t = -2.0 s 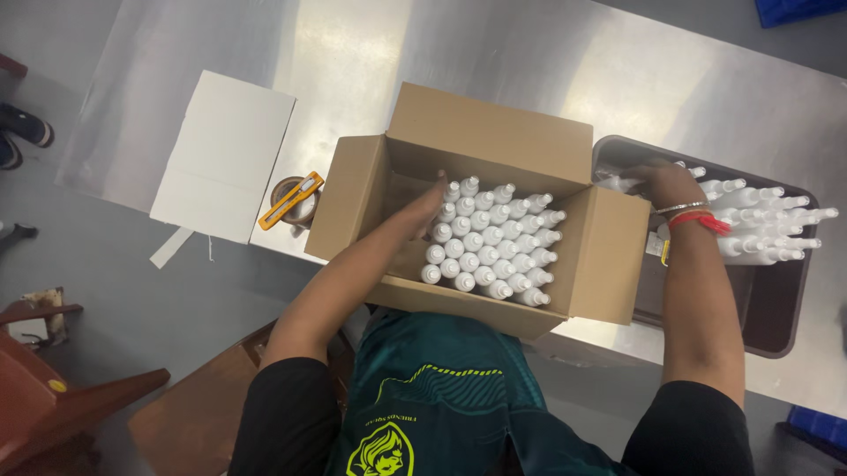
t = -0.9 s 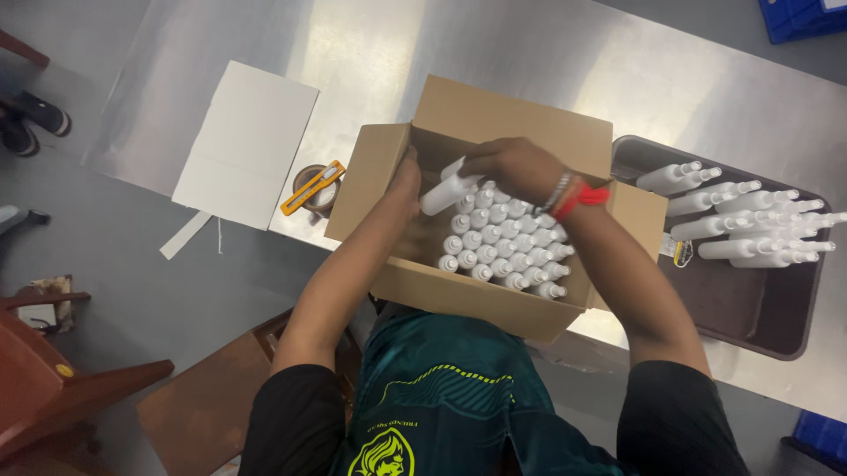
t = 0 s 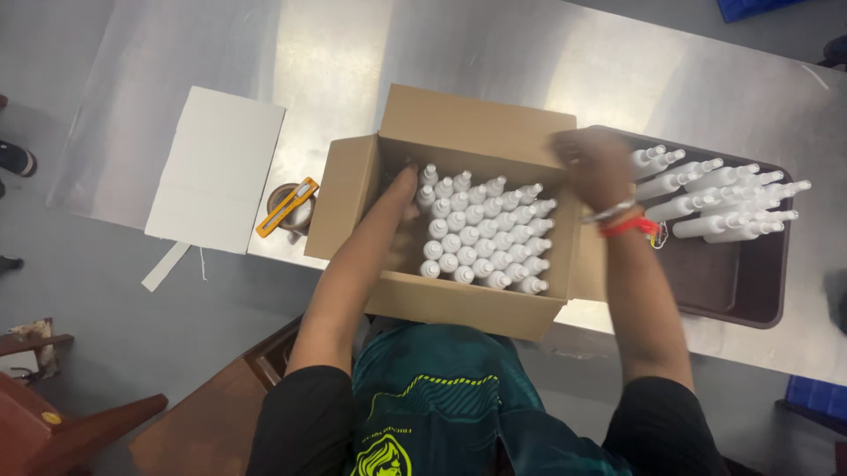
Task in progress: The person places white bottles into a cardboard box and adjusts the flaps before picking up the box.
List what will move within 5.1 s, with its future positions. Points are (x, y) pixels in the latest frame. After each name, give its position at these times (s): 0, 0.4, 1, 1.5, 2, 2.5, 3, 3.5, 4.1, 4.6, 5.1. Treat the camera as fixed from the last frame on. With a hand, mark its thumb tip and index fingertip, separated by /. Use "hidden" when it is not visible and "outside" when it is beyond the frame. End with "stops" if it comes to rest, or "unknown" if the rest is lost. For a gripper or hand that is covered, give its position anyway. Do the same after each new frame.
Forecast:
bunch of white bottles: (652, 161) (638, 165) (647, 155) (443, 220) (417, 235) (422, 225) (419, 223) (419, 223) (419, 223) hidden hidden
bunch of white bottles: hidden hidden hidden (674, 179) (674, 179) (674, 179) (674, 179) (657, 187) (661, 187) (452, 220) (416, 248)
left hand: (416, 165)/(430, 174) (414, 162)/(417, 176) (420, 164)/(415, 179) (416, 169)/(416, 175) (415, 176)/(419, 200) (417, 174)/(428, 200) (418, 173)/(433, 204) (408, 174)/(425, 200) (399, 164)/(402, 178) (422, 148)/(423, 160) (409, 257)/(426, 213)
right hand: (555, 153)/(558, 148) (649, 171)/(648, 134) (684, 148)/(668, 144) (488, 208)/(465, 206) (429, 226)/(420, 225) (430, 223)/(418, 226) (560, 202)/(566, 188) (662, 195)/(684, 169) (667, 190)/(684, 180) (482, 229)/(481, 206) (419, 261)/(421, 247)

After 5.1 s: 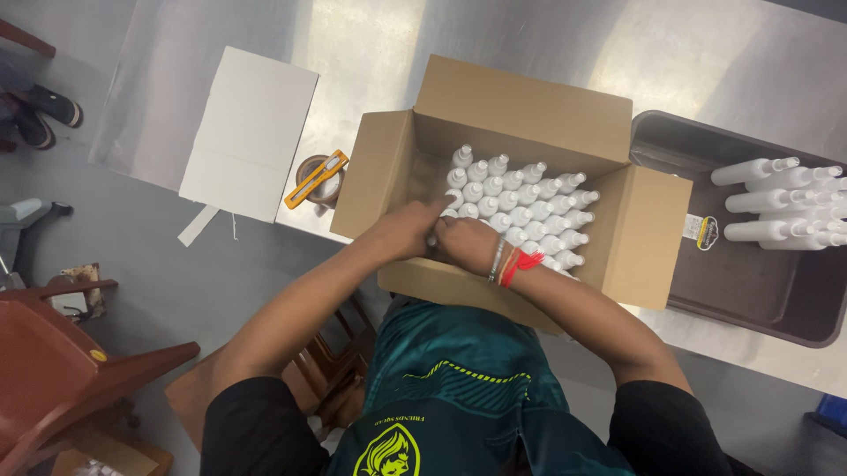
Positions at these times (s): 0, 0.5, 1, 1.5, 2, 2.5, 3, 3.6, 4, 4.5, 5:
bunch of white bottles: hidden hidden hidden hidden (772, 225) (772, 225) (769, 214) (772, 219) (765, 222) (785, 231) (480, 202)
left hand: (429, 244)/(450, 198) (420, 224)/(424, 222) (425, 227)/(426, 223) (420, 246)/(425, 229) (450, 254)/(427, 240) (459, 186)/(441, 178) (454, 174)/(443, 168) (440, 157)/(442, 166) (442, 156)/(444, 166) (439, 150)/(440, 155) (385, 137)/(427, 136)
right hand: (440, 247)/(443, 232) (448, 257)/(437, 240) (440, 255)/(444, 253) (481, 246)/(455, 238) (660, 228)/(670, 211) (767, 220)/(832, 211) (781, 194)/(846, 189) (775, 199)/(823, 192) (771, 214)/(801, 215) (808, 234)/(822, 225) (535, 196)/(505, 187)

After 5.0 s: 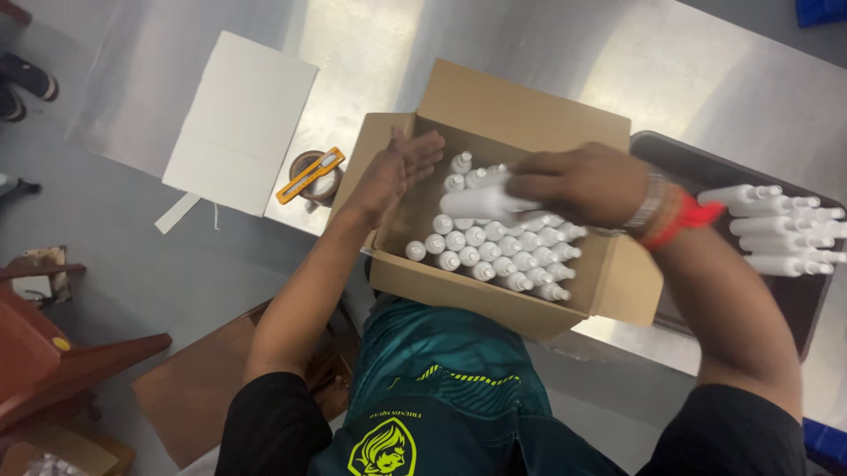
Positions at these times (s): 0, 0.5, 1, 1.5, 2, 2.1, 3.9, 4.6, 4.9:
bunch of white bottles: (484, 204) (418, 212) (421, 231) (429, 223) stops
bunch of white bottles: hidden hidden hidden hidden (780, 270) (780, 270) hidden (772, 264) (798, 274)
left hand: (392, 131)/(431, 136) (401, 148)/(412, 158) (444, 138)/(436, 154) (429, 140)/(438, 155) (427, 147)/(434, 158) (421, 141)/(413, 146) (438, 154)/(408, 157) (423, 140)/(422, 144) (421, 143)/(421, 145)
right hand: (540, 201)/(513, 190) (434, 229)/(423, 223) (430, 225)/(424, 222) (453, 216)/(445, 210) (448, 165)/(454, 164) (451, 161)/(456, 162) unknown

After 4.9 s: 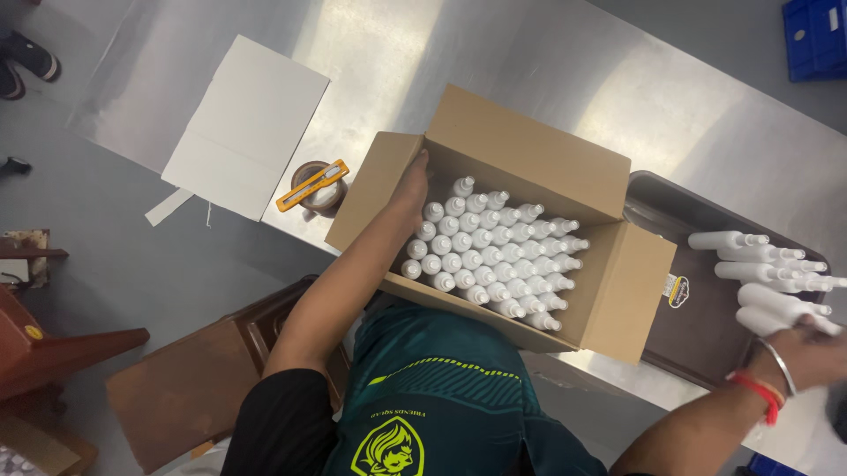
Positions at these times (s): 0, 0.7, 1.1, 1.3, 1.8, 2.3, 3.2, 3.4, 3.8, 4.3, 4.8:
bunch of white bottles: (774, 311) (467, 209) (454, 225) (452, 205) (430, 171) (432, 184) stops
bunch of white bottles: hidden (771, 302) (771, 302) (771, 302) (771, 302) (771, 302) (770, 294) (763, 288) (757, 285) (759, 294) (712, 259)
left hand: (425, 153)/(423, 156) (434, 158)/(434, 163) (454, 158)/(458, 170) (442, 143)/(444, 151) (435, 132)/(430, 138) (430, 138)/(424, 142) (419, 165)/(415, 176) (414, 178)/(415, 180) (408, 189)/(403, 197) (403, 190)/(401, 194) (412, 195)/(413, 186)
right hand: (797, 317)/(813, 316) (472, 177)/(480, 168) (446, 201)/(458, 187) (468, 181)/(478, 177) (446, 172)/(444, 162) (469, 182)/(480, 158) (740, 278)/(810, 284) (750, 268)/(839, 251) (774, 261)/(830, 258) (773, 278)/(804, 272) (737, 291)/(751, 277)

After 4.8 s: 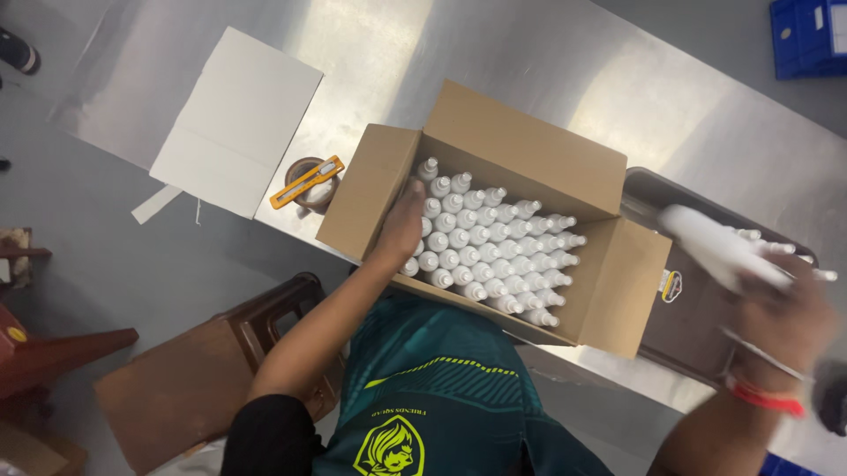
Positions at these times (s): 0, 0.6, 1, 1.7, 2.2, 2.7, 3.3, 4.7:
bunch of white bottles: (717, 247) (406, 210) (406, 215) (407, 215) (414, 202) (414, 202) (414, 202) hidden
white spray bottle: hidden (737, 269) (737, 269) (737, 269) (737, 269) (737, 269) (736, 260) (552, 195)
white spray bottle: hidden hidden hidden hidden hidden hidden (732, 249) (471, 204)
left hand: (417, 186)/(417, 177) (385, 188)/(390, 173) (382, 186)/(386, 172) (387, 217)/(392, 196) (420, 207)/(427, 212) (422, 200)/(418, 207) (425, 200)/(422, 204) (414, 219)/(418, 208)
right hand: (742, 279)/(756, 265) (411, 213)/(409, 204) (411, 209)/(417, 209) (423, 213)/(414, 201) (720, 247)/(719, 244) (728, 270)/(796, 253) (740, 250)/(768, 246) (582, 229)/(576, 208)

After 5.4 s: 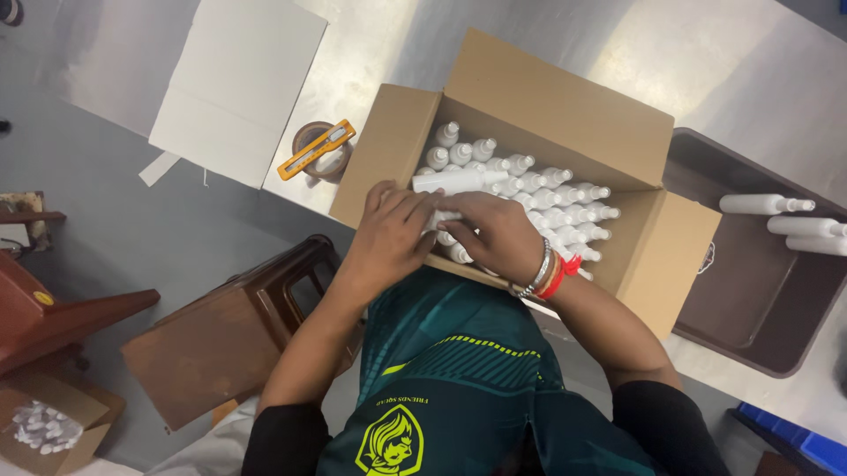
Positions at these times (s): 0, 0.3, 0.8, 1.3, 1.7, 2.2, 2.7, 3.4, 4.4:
white spray bottle: (442, 218) (426, 222) (428, 244) (406, 242) (393, 241) (389, 241) (390, 242) (387, 240) hidden
white spray bottle: (455, 181) (443, 185) (495, 188) (545, 209) (548, 212) (558, 215) (559, 221) (563, 226) (566, 234)
left hand: (434, 237)/(440, 194) (418, 244)/(424, 218) (412, 231)/(424, 225) (400, 240)/(400, 240) (402, 226)/(396, 226) (400, 226)/(393, 227) (397, 228)/(392, 229) (393, 227)/(389, 228) (430, 225)/(430, 218)
right hand: (446, 226)/(441, 202) (464, 214)/(451, 173) (508, 214)/(515, 176) (546, 233)/(559, 200) (548, 236)/(560, 203) (559, 240)/(571, 207) (559, 246)/(571, 213) (561, 250)/(574, 219) (567, 258)/(580, 225)

